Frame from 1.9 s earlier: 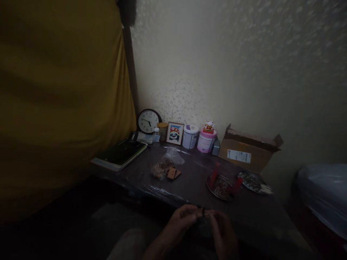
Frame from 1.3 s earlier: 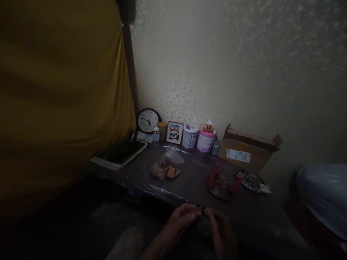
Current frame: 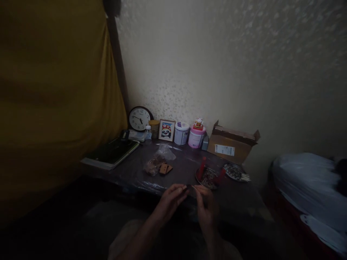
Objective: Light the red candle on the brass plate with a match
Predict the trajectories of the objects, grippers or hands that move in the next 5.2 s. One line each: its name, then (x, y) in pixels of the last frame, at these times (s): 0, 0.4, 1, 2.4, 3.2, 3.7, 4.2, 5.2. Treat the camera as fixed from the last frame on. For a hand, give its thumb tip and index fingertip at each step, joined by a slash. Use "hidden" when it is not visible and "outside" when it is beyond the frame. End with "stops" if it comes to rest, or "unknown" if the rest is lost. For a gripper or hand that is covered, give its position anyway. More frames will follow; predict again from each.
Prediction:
small brown matchbox: (185, 188) (185, 188) (182, 187) (182, 184) stops
wooden match: (194, 187) (200, 188) (202, 183) (209, 185) (212, 185) (211, 184) (213, 179) (212, 160)
left hand: (181, 189)/(184, 188) (183, 189)/(184, 188) (181, 188)/(181, 186) (179, 183)/(182, 181) (177, 183)/(178, 182) stops
right hand: (198, 191)/(193, 190) (202, 193)/(196, 190) (206, 184)/(204, 184) (215, 186)/(213, 187) (216, 186)/(215, 188) (216, 186)/(215, 187) (219, 180)/(217, 182) (218, 162)/(218, 163)

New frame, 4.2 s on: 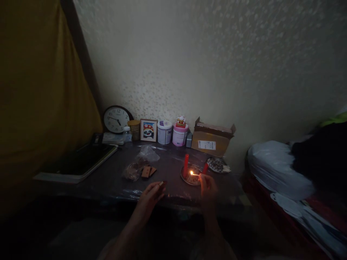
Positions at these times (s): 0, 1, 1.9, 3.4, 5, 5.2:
wooden match: (196, 175) (194, 156) (192, 154) (191, 154) (217, 149) (214, 157)
right hand: (202, 175)/(200, 177) (200, 157)/(200, 158) (197, 155)/(197, 156) (196, 155)/(196, 156) (225, 153)/(222, 158) (224, 157)/(223, 162)

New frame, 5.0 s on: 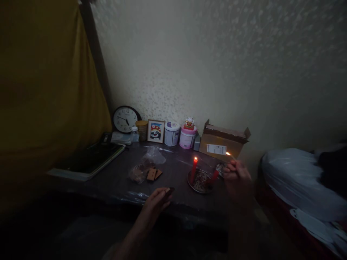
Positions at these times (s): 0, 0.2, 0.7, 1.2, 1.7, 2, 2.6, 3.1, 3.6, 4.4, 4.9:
small brown matchbox: (169, 191) (170, 192) (170, 192) (172, 192) (175, 193) (176, 193) (175, 192) (175, 196) (171, 198) (168, 200) (169, 201)
wooden match: (232, 157) (227, 165) (241, 171) (245, 182) (240, 180) (238, 179) hidden hidden hidden hidden hidden
left hand: (164, 191)/(168, 190) (164, 192)/(168, 191) (165, 192)/(169, 192) (168, 191)/(171, 191) (171, 192)/(175, 192) (172, 192)/(175, 192) (173, 191)/(175, 191) (172, 196)/(173, 192) (172, 202)/(171, 194) (167, 202)/(167, 195) (168, 204)/(168, 195)
right hand: (241, 162)/(237, 167) (239, 166)/(238, 172) (246, 175)/(246, 177) (250, 184)/(249, 186) (244, 181)/(243, 183) (241, 179)/(240, 181) (248, 179)/(246, 179) (184, 198)/(182, 196) (176, 201)/(174, 198) (169, 207)/(170, 199) (170, 207)/(171, 200)

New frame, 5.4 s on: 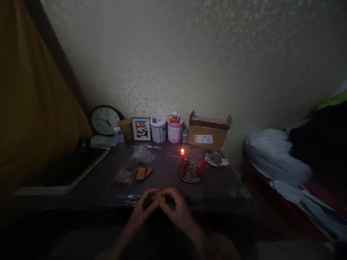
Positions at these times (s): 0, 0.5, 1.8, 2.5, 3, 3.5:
small brown matchbox: (159, 196) (159, 197) (162, 198) (166, 200) (169, 198) (165, 200)
right hand: (162, 203)/(161, 196) (162, 203)/(161, 197) (164, 205)/(163, 198) (168, 207)/(168, 197) (170, 208)/(172, 193) (168, 211)/(168, 193)

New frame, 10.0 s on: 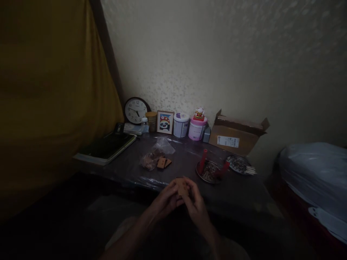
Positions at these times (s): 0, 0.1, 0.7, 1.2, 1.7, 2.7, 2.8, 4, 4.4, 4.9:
small brown matchbox: (183, 188) (183, 187) (184, 197) (184, 199) (180, 199) (178, 204) (177, 204) (177, 209) (179, 208) (183, 203)
wooden match: hidden hidden (189, 187) (190, 187) (187, 190) hidden hidden (188, 193) (187, 193) hidden
left hand: (178, 186)/(183, 180) (178, 185)/(184, 181) (179, 190)/(187, 191) (179, 192)/(188, 193) (178, 191)/(187, 197) (178, 195)/(184, 202) (178, 195)/(184, 202) (183, 201)/(185, 197) (185, 203)/(187, 198) (184, 201)/(187, 195)
right hand: (184, 192)/(184, 180) (184, 191)/(184, 180) (191, 187)/(190, 187) (191, 187)/(191, 187) (190, 192)/(186, 193) (188, 198)/(185, 201) (188, 199)/(185, 201) (188, 204)/(187, 204) stops

